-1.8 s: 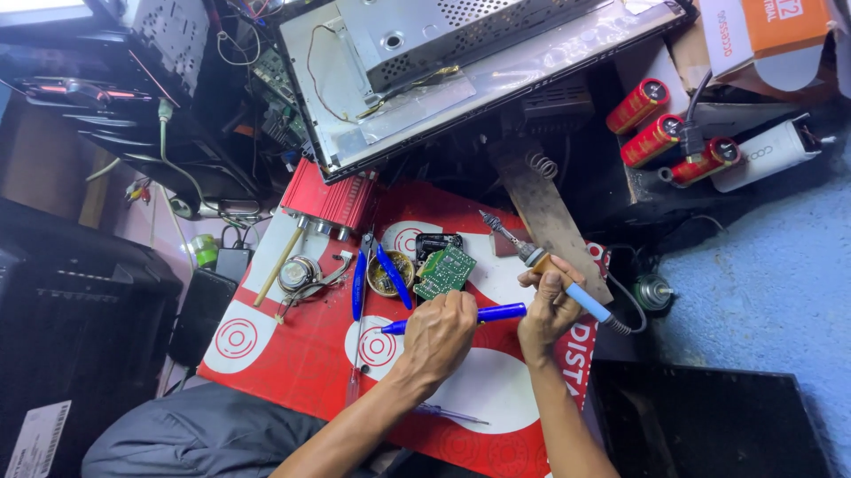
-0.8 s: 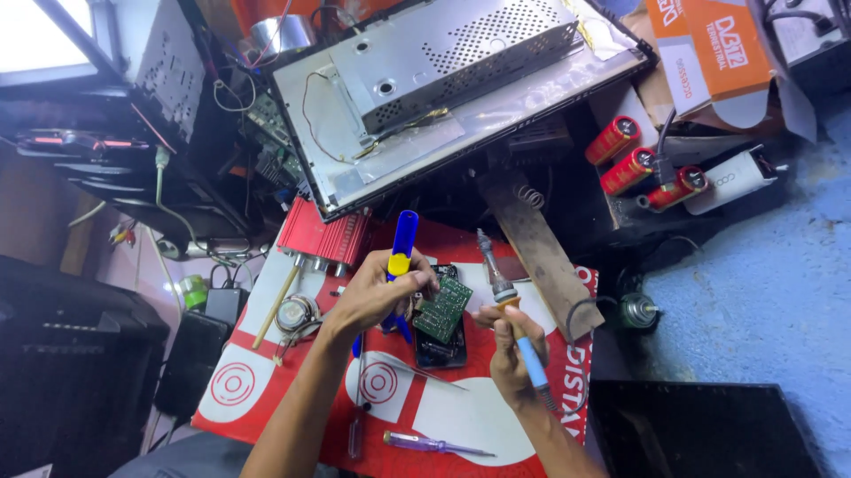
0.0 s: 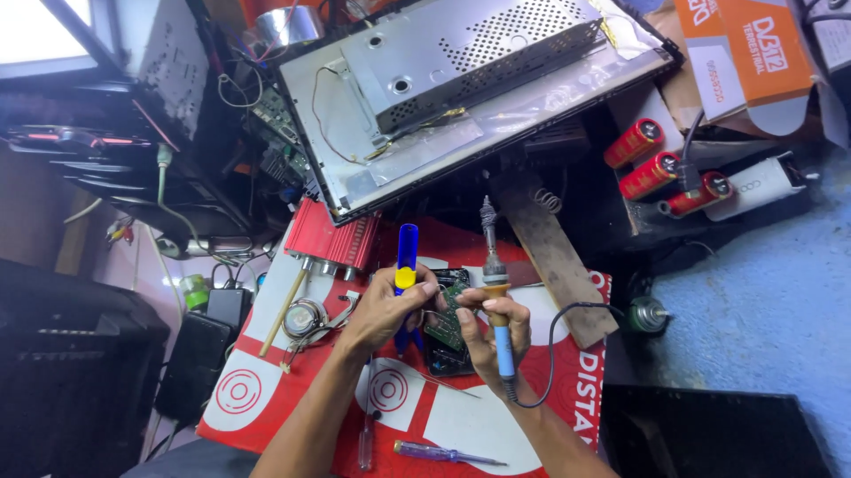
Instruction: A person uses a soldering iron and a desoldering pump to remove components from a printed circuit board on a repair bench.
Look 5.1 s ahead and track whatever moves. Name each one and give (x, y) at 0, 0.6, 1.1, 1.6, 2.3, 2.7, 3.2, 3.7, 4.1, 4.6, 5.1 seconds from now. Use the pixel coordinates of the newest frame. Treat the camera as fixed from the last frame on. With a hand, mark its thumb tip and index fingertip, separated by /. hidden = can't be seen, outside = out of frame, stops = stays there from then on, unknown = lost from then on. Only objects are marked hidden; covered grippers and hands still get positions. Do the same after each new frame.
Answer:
soldering iron with blue handle: (497, 300) (507, 300) (497, 301) (498, 311) (540, 305) (540, 304) (530, 307) stops
blue and yellow desoldering pump: (404, 283) (424, 298) (419, 298) (421, 301) (403, 290) (406, 291) (412, 293) stops
left hand: (438, 280)/(434, 297) (463, 320)/(462, 299) (450, 311)/(450, 310) (448, 313)/(448, 314) (433, 294)/(427, 298) (424, 299)/(412, 302) stops
right hand: (464, 314)/(488, 311) (477, 311)/(500, 312) (472, 312)/(487, 316) (461, 320)/(488, 324) (549, 313)/(546, 307) (560, 298)/(540, 300) (548, 300)/(533, 302) stops

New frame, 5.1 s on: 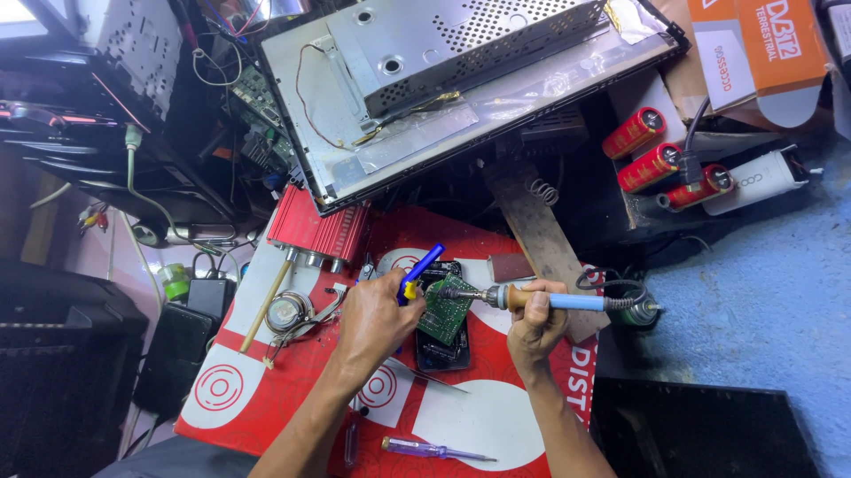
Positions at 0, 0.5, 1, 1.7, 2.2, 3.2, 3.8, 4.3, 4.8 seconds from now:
blue and yellow desoldering pump: (408, 288) (408, 288) (409, 288) (411, 289) (411, 290) (398, 285) (386, 315) (380, 316) (364, 270)
left hand: (419, 293)/(406, 299) (421, 290)/(406, 298) (420, 290)/(405, 298) (421, 293)/(406, 301) (422, 293)/(407, 301) (416, 288)/(402, 296) (406, 342)/(384, 343) (413, 343)/(395, 338) (393, 294)/(385, 266)

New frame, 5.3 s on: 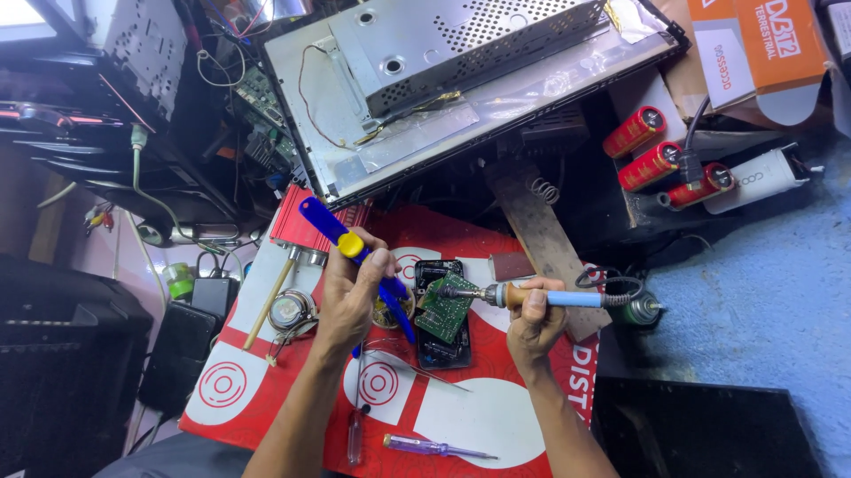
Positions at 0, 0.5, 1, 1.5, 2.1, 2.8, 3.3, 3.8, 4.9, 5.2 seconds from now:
blue and yellow desoldering pump: (356, 252) (353, 263) (358, 263) (359, 263) (349, 264) (353, 264) (355, 263) (356, 267) (342, 264) (368, 276)
left hand: (383, 254)/(377, 239) (373, 254)/(367, 252) (377, 252)/(370, 250) (380, 253)/(372, 251) (367, 254)/(360, 251) (369, 252)/(360, 252) (370, 252)/(363, 252) (372, 256)/(366, 256) (348, 249)/(346, 249) (329, 243)/(383, 275)
right hand: (539, 289)/(523, 289) (537, 290)/(522, 289) (535, 290)/(520, 290) (536, 291)/(521, 290) (535, 291)/(521, 290) (536, 290)/(520, 289) (535, 291)/(519, 289) (535, 291)/(520, 290) (555, 296)/(538, 291) (550, 293)/(534, 290)

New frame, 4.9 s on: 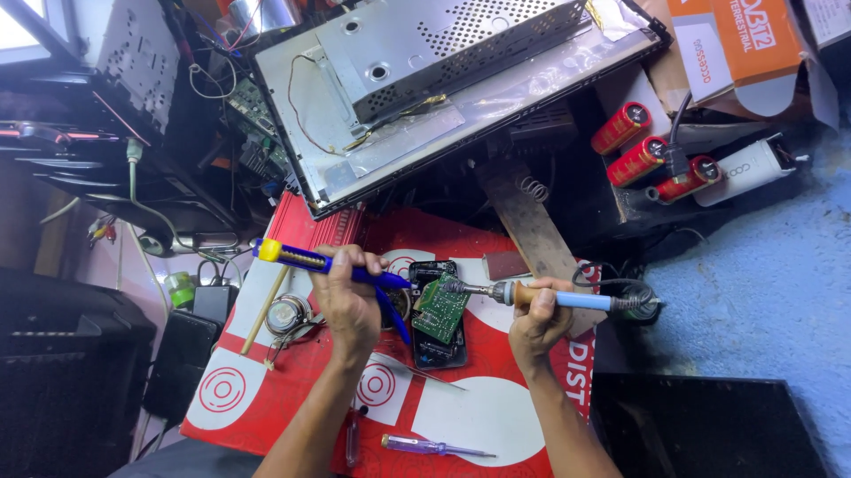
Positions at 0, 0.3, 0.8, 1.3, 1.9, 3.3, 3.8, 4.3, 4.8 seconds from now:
blue and yellow desoldering pump: (335, 266) (360, 276) (374, 284) (373, 279) (365, 274) (406, 339) (406, 340) (324, 257) (348, 272)
left hand: (340, 251)/(339, 250) (322, 246)/(376, 275) (361, 260)/(386, 293) (374, 263)/(389, 269) (376, 259)/(387, 260) (414, 357)/(419, 340) (416, 361)/(421, 344) (351, 255)/(342, 248) (367, 258)/(360, 260)
right hand: (546, 291)/(531, 287) (542, 288)/(527, 286) (534, 289)/(520, 288) (532, 289)/(517, 287) (533, 287)/(517, 285) (533, 290)/(517, 287) (529, 289)/(516, 289) stops

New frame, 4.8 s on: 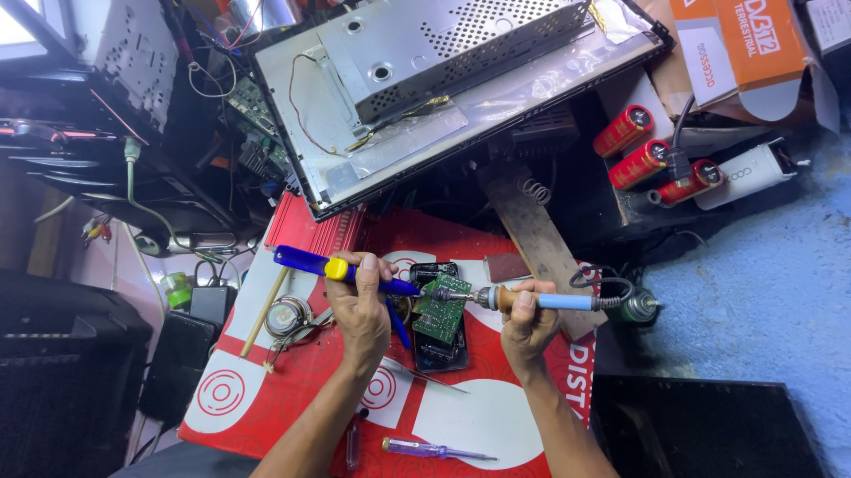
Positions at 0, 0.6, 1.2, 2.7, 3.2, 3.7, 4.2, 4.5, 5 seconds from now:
soldering iron with blue handle: (509, 299) (508, 298) (509, 298) (524, 300) (518, 300) (534, 295) (489, 293) (484, 299) (469, 283)
blue and yellow desoldering pump: (348, 272) (348, 270) (347, 270) (378, 297) (389, 285) (393, 285) (373, 276) stops
left hand: (367, 257)/(361, 260) (364, 256)/(359, 260) (363, 255)/(358, 260) (341, 261)/(386, 320) (412, 272)/(423, 269) (415, 297)/(400, 297) (402, 285)/(399, 289) stops
right hand: (526, 291)/(513, 291) (525, 290)/(511, 289) (524, 290)/(511, 289) (545, 296)/(529, 292) (536, 294)/(521, 291) (549, 296)/(540, 286) (480, 304)/(482, 289) (466, 316)/(467, 304) (424, 336)/(456, 296)

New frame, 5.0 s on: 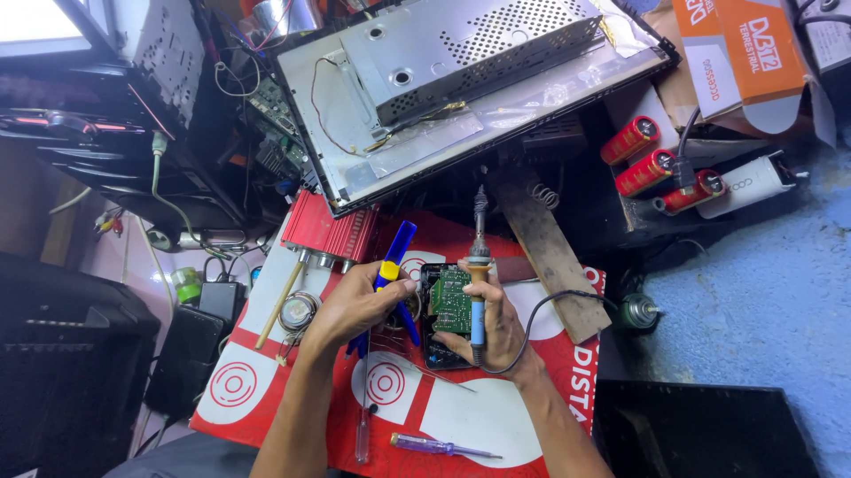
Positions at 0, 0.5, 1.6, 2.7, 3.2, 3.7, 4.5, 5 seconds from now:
soldering iron with blue handle: (479, 281) (481, 282) (547, 304) (546, 306) (543, 309) (541, 301) (532, 302) (524, 290)
blue and yellow desoldering pump: (387, 275) (400, 283) (412, 286) (410, 285) (410, 284) (409, 285) (405, 290) (403, 278)
small green circuit board: (451, 300) (451, 304) (472, 309) (471, 308) (470, 307) (468, 304) (463, 299) (457, 299)
left hand: (412, 286)/(410, 291) (424, 293)/(425, 289) (445, 300)/(444, 307) (444, 299)/(443, 305) (442, 296)/(441, 303) (441, 295)/(439, 304) (438, 292)/(437, 300) (436, 278)/(436, 276)
right hand: (433, 332)/(466, 293) (436, 332)/(471, 294) (456, 356)/(537, 323) (453, 353)/(534, 322) (452, 351)/(532, 326) (452, 350)/(530, 317) (451, 338)/(516, 321) (448, 338)/(510, 307)

